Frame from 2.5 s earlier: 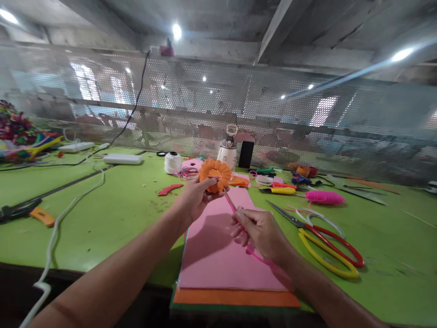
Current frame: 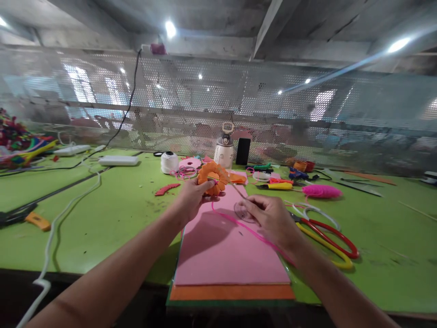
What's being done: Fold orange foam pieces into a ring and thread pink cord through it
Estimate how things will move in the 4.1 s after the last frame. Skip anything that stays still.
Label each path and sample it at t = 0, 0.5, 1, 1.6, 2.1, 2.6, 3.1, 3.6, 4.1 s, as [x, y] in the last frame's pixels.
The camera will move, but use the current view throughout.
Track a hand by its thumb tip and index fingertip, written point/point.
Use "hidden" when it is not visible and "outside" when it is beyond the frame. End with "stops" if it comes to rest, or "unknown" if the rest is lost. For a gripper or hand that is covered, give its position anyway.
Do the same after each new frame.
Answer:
orange foam ring: [213, 179] [223, 194] [224, 193] [227, 190] [228, 190] [227, 188] [223, 188] [211, 180] [210, 176]
pink cord: [244, 226] [252, 230] [250, 230] [248, 230] [249, 230] [249, 229] [250, 230] [267, 168] hidden
thin wooden stick: [238, 190] [227, 182] [228, 176] [237, 180] [240, 170] [241, 171] [236, 170] [338, 132] hidden
left hand: [216, 183]/[216, 181] [231, 199]/[229, 198] [232, 199]/[229, 198] [228, 200]/[229, 200] [229, 198]/[229, 198] [225, 196]/[226, 194] [222, 195]/[223, 193] [214, 187]/[213, 183] [211, 181]/[210, 176]
right hand: [241, 200]/[244, 214] [237, 198]/[231, 197] [232, 196]/[234, 201] [232, 197]/[239, 201] [237, 198]/[238, 198] [234, 195]/[234, 195] [250, 188]/[244, 188] [298, 162]/[292, 163] unknown

